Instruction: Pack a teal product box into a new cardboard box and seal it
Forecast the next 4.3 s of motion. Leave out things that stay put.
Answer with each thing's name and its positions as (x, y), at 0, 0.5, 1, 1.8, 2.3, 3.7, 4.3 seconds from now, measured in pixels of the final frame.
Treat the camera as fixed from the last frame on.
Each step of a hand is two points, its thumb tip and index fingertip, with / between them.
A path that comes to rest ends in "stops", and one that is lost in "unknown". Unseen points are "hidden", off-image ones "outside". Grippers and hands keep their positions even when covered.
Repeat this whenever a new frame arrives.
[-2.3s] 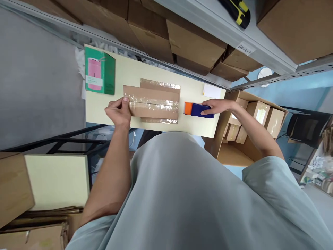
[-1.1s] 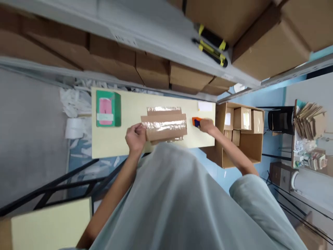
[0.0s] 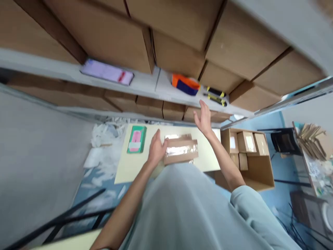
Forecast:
small brown cardboard shipping box: (181, 149) (181, 149) (181, 151) (182, 147) (182, 146) (164, 175) outside
left hand: (167, 138)/(162, 128) (177, 151)/(167, 151) unknown
right hand: (195, 112)/(197, 101) (189, 147)/(196, 141) (197, 145)/(197, 142) (194, 158)/(196, 157) (201, 143)/(196, 143) (193, 163)/(194, 165) outside

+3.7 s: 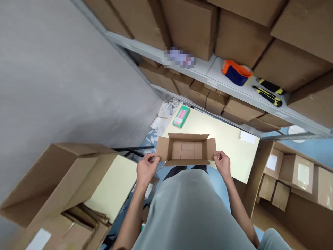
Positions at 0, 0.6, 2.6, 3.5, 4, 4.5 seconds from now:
small brown cardboard shipping box: (187, 149) (79, 199) (41, 228) (46, 225) (42, 227) (43, 228)
crumpled white paper ball: hidden hidden hidden (29, 211) (39, 205) (47, 201)
left hand: (158, 156)/(157, 156) (58, 227)/(65, 223) (37, 223)/(27, 218) stops
right hand: (214, 154)/(214, 157) (123, 174)/(128, 174) (52, 195)/(57, 189) (65, 201)/(75, 196) (32, 209)/(28, 210) (22, 211)/(20, 207)

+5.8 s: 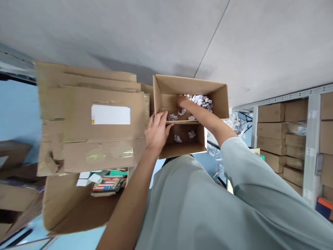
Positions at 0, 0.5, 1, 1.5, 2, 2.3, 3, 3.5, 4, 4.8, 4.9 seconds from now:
small brown cardboard shipping box: (183, 138) (184, 138) (180, 140) (186, 144) (218, 163) (261, 194) (267, 200) (268, 199) (268, 199) (259, 193) (259, 193)
teal product box with pink picture: (255, 159) (255, 159) (255, 159) (255, 159) (255, 159) (255, 159) (255, 159) (257, 160) (257, 172) (257, 193) (255, 191)
crumpled white paper ball: (191, 134) (191, 134) (191, 134) (191, 134) (214, 156) (248, 187) (260, 201) (267, 201) (267, 201) hidden hidden
crumpled white paper ball: (177, 138) (177, 138) (177, 138) (177, 138) (203, 157) (235, 177) (243, 182) (240, 181) stops
crumpled white paper ball: (185, 108) (188, 103) (174, 132) (174, 132) (210, 152) (249, 177) (259, 189) (259, 185) (259, 185) hidden hidden
left hand: (171, 124)/(168, 111) (172, 123)/(169, 111) (173, 124)/(169, 112) (174, 125)/(172, 111) (191, 160)/(187, 160) (242, 175)/(238, 173) (258, 182)/(255, 179) (254, 168)/(254, 158) unknown

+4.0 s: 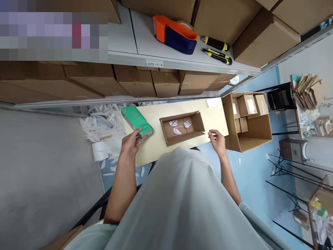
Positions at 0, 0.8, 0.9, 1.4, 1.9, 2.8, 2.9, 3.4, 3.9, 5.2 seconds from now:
small brown cardboard shipping box: (182, 128) (181, 127) (181, 126) (180, 125) (181, 127) (174, 157) (163, 173) outside outside outside
teal product box with pink picture: (156, 123) (183, 125) (182, 124) (183, 122) (181, 123) (173, 157) (164, 172) outside outside outside
crumpled white paper ball: (177, 131) (177, 131) (177, 131) (177, 131) (177, 131) (153, 189) (149, 197) (130, 243) (126, 245) (126, 245)
right hand: (209, 132)/(208, 132) (202, 126)/(199, 123) (201, 126)/(198, 123) (206, 124)/(205, 123) (196, 129)/(195, 126) (195, 146)/(194, 148) (186, 159)/(186, 160) outside outside outside

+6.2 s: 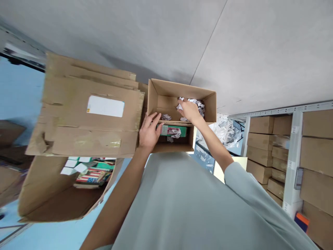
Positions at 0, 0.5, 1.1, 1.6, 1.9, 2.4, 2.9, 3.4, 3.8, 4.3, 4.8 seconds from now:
small brown cardboard shipping box: (173, 137) (171, 136) (169, 141) (165, 148) (166, 147) (183, 158) (240, 196) (255, 222) (254, 216) (257, 217) (254, 214)
teal product box with pink picture: (173, 131) (173, 131) (173, 131) (173, 131) (172, 132) (176, 142) (226, 180) (240, 203) stops
crumpled white paper ball: (170, 140) (170, 140) (170, 140) (170, 140) (170, 139) (170, 148) (218, 183) (235, 204) (239, 204) (239, 204) hidden
crumpled white paper ball: (176, 133) (176, 133) (176, 133) (176, 133) (175, 132) (176, 142) (223, 176) (235, 197) stops
crumpled white paper ball: hidden hidden (171, 137) (159, 137) (159, 135) (169, 146) (228, 182) (244, 201) hidden hidden hidden
left hand: (163, 123)/(161, 113) (162, 123)/(161, 114) (162, 124)/(162, 114) (159, 138)/(143, 121) (152, 150)/(150, 148) (157, 151)/(151, 147) (222, 179)/(217, 176) (242, 195)/(239, 192) (237, 200)/(237, 195) (237, 197)/(240, 193) (239, 193)/(247, 187)

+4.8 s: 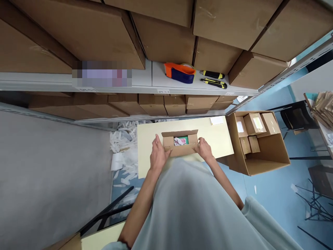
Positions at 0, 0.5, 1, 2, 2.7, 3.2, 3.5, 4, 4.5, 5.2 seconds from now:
small brown cardboard shipping box: (181, 142) (182, 144) (181, 144) (173, 143) stops
orange and blue tape dispenser: (180, 73) (180, 73) (180, 73) (180, 73) (176, 69) (180, 125) (181, 135) (172, 155) (174, 162) (187, 140)
left hand: (170, 149)/(162, 136) (168, 147)/(168, 145) (166, 146)/(167, 146) (173, 111)/(177, 108) (174, 105)/(175, 98) (174, 141)/(173, 137) (170, 151)/(173, 147) (149, 154)/(152, 144) (160, 155)/(164, 156) (148, 142)/(148, 146)
right hand: (194, 148)/(196, 140) (196, 144)/(195, 144) (196, 143)/(194, 143) (189, 98)/(187, 94) (183, 82)/(183, 76) (175, 138)/(176, 129) (173, 150)/(173, 141) (172, 169)/(176, 164) (176, 171)/(181, 167) (188, 146)/(197, 145)

